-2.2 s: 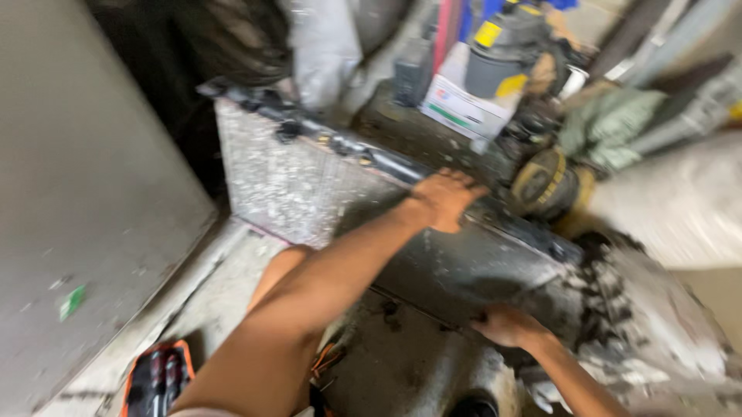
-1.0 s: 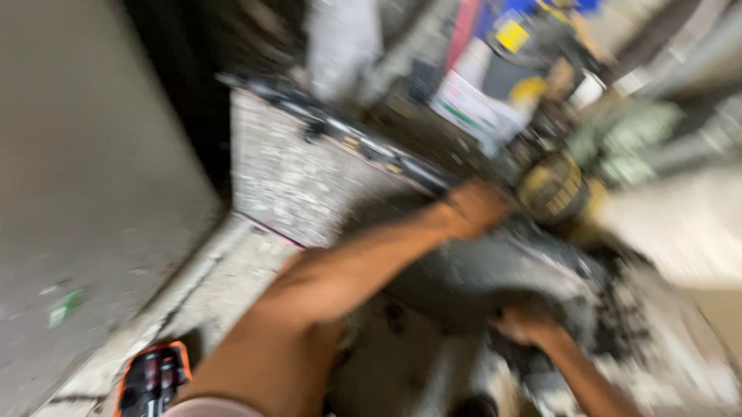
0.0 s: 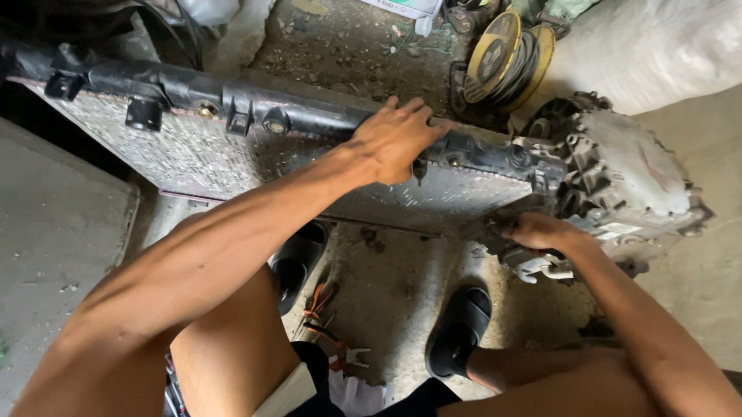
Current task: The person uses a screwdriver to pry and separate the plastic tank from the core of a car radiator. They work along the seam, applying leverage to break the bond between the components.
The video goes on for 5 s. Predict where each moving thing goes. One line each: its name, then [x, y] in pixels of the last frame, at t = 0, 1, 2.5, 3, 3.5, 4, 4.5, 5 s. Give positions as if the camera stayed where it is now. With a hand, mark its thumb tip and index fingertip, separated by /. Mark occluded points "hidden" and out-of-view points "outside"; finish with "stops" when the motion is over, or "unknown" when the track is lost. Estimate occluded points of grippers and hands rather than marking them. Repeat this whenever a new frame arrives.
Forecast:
car radiator with black plastic tank: [319, 162] [327, 183] [293, 161] [306, 166] [308, 168] [308, 165] [308, 165] [305, 160]
screwdriver with black and red handle: [510, 226] hidden [507, 256] [497, 252] [501, 256] [499, 254] [496, 255] [590, 160]
left hand: [398, 168]/[447, 123] [444, 150]/[475, 137] [395, 189]/[418, 146] [406, 182]/[418, 143] [408, 182]/[420, 142] stops
right hand: [492, 233]/[509, 246] [464, 183]/[466, 190] [484, 258]/[503, 263] [479, 259]/[491, 262] [483, 265]/[499, 267] [482, 264]/[497, 267] [474, 264]/[490, 270] [607, 142]/[565, 174]

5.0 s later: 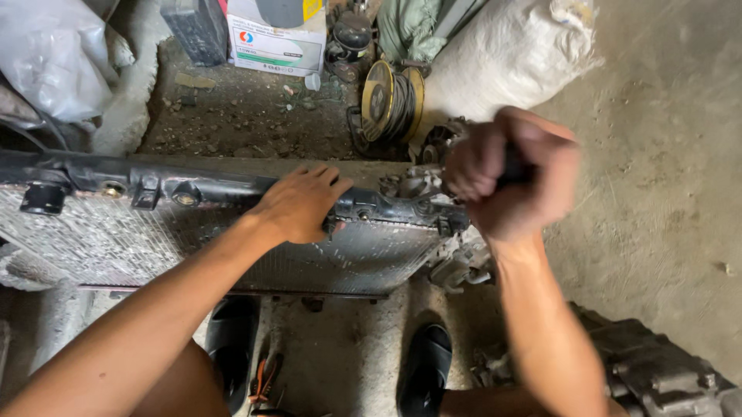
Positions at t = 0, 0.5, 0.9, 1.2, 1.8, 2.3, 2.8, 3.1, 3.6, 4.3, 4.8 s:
screwdriver with black and red handle: [501, 171] [454, 221] [441, 241] [451, 213] [451, 223] [433, 246] [423, 200] [412, 159] [442, 214] [404, 230] [359, 251]
left hand: [338, 230]/[345, 183] [342, 229]/[344, 184] [341, 228]/[341, 180] [341, 230]/[338, 186] [341, 229]/[340, 185] [342, 229]/[340, 181] [339, 229]/[331, 190] [340, 228]/[334, 188] [337, 230]/[336, 191] [330, 249]/[350, 182] [347, 243]/[356, 187]
right hand: [509, 152]/[483, 190] [502, 203]/[465, 224] [493, 236]/[449, 242] [511, 200]/[463, 213] [510, 215]/[461, 226] [485, 249]/[441, 249] [473, 181]/[433, 196] [465, 108]/[430, 134] [520, 203]/[455, 222] [448, 239]/[395, 232] [374, 269]/[341, 245]

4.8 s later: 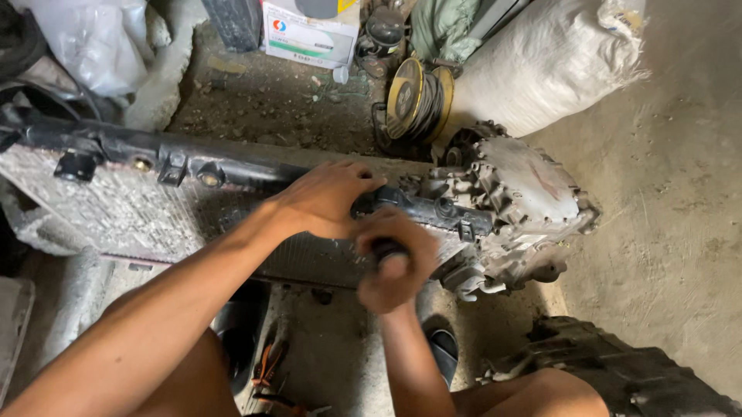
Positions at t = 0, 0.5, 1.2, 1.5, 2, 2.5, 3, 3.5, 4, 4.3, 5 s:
screwdriver with black and red handle: [386, 247] [411, 219] [414, 212] [419, 177] [407, 137] [354, 205] [387, 172] [395, 190] [442, 200] [442, 184] [425, 160]
left hand: [368, 237]/[382, 180] [374, 222]/[385, 177] [403, 224]/[396, 178] [407, 209]/[385, 182] [405, 189]/[363, 208] [382, 223]/[380, 200] [400, 215]/[380, 197] [398, 220]/[387, 184] [377, 195]/[385, 182] [383, 210]/[387, 190] [391, 214]/[387, 182]
right hand: [403, 267]/[366, 239] [438, 204]/[395, 224] [458, 205]/[418, 215] [463, 140]/[429, 171] [446, 67]/[417, 115] [355, 178]/[359, 209] [415, 128]/[391, 165] [423, 156]/[403, 185] [505, 175]/[454, 205] [497, 146]/[454, 172] [471, 110]/[435, 147]

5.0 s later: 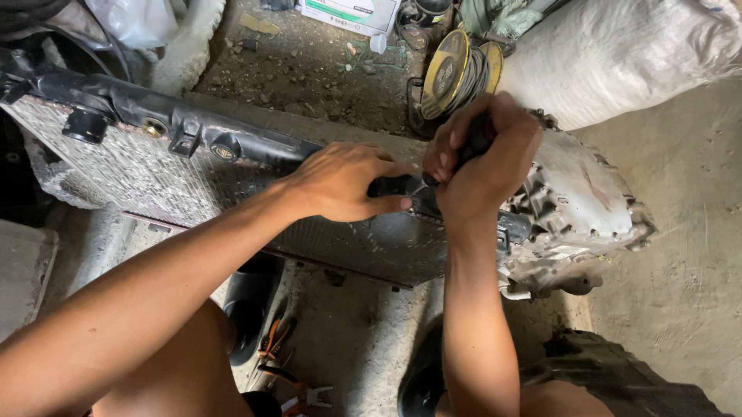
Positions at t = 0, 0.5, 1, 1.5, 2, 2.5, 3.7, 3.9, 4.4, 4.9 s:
car radiator with black plastic tank: [249, 191] [250, 191] [244, 194] [247, 198] [258, 199] [262, 198] [256, 207] [262, 207] [264, 207] [270, 206]
screwdriver with black and red handle: [454, 156] [441, 119] [444, 108] [462, 157] [475, 148] [449, 141] [470, 177] [451, 187] [472, 214] [459, 140]
left hand: [409, 209]/[410, 172] [420, 196]/[388, 187] [419, 189]/[386, 194] [420, 204]/[395, 177] [412, 206]/[396, 171] [412, 203]/[400, 181] [405, 187]/[391, 180] [393, 189]/[383, 172] [398, 204]/[391, 172] [405, 193]/[385, 181]
right hand: [520, 100]/[469, 141] [503, 32]/[460, 90] [489, 17]/[453, 70] [537, 94]/[485, 137] [553, 88]/[495, 129] [510, 76]/[462, 123] [552, 132]/[488, 164] [513, 151]/[458, 175] [540, 196]/[479, 211] [519, 93]/[479, 125]

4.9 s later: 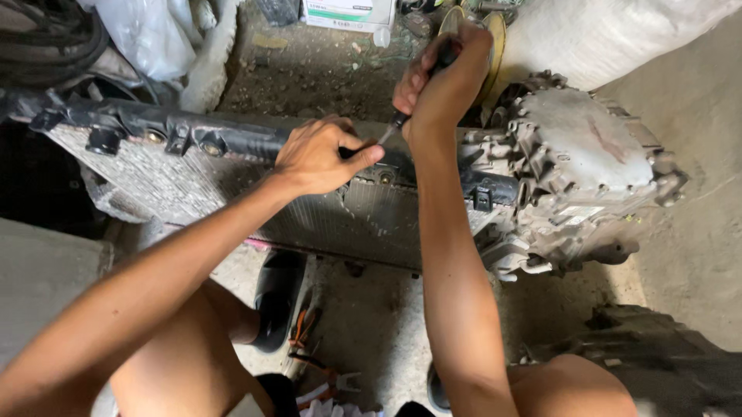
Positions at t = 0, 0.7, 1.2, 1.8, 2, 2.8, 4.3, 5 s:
car radiator with black plastic tank: [255, 185] [253, 184] [241, 195] [239, 194] [243, 195] [244, 199] [237, 200] [237, 200]
screwdriver with black and red handle: [417, 93] [477, 191] [405, 225] [297, 124] [307, 117] [350, 70] [357, 68] [329, 91]
left hand: [381, 157]/[367, 152] [332, 161]/[346, 142] [322, 141]/[324, 130] [328, 119]/[310, 136] [323, 115]/[306, 142] [317, 122]/[311, 138] [311, 123]/[304, 144] [312, 119]/[302, 148]
right hand: [469, 33]/[433, 73] [569, 168]/[508, 189] [487, 207]/[425, 235] [317, 57]/[314, 112] [329, 47]/[322, 101] outside/[359, 8] outside [370, 5]/[343, 53]

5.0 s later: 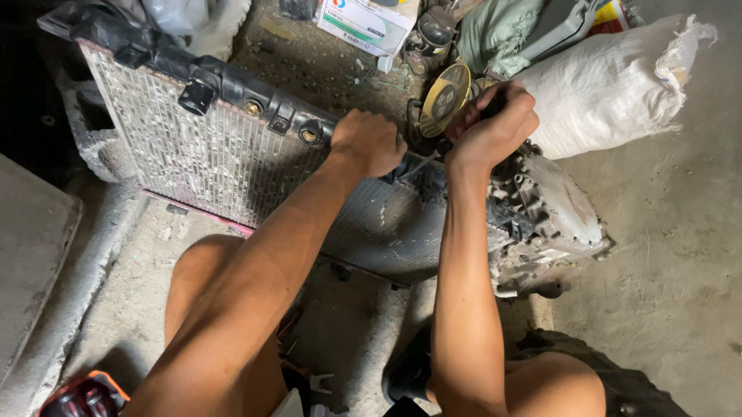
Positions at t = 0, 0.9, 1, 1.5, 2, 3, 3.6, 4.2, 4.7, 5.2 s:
screwdriver with black and red handle: [464, 130] [462, 94] [469, 108] [451, 117] [457, 113] [443, 109] [453, 124] [446, 105] [460, 141] [463, 121]
right hand: [531, 87]/[488, 108] [519, 24]/[485, 59] [538, 38]/[500, 70] [520, 48]/[483, 77] [523, 38]/[488, 68] [505, 32]/[475, 68] [519, 66]/[482, 92] [511, 22]/[479, 61] [520, 98]/[482, 122] [534, 55]/[493, 83]

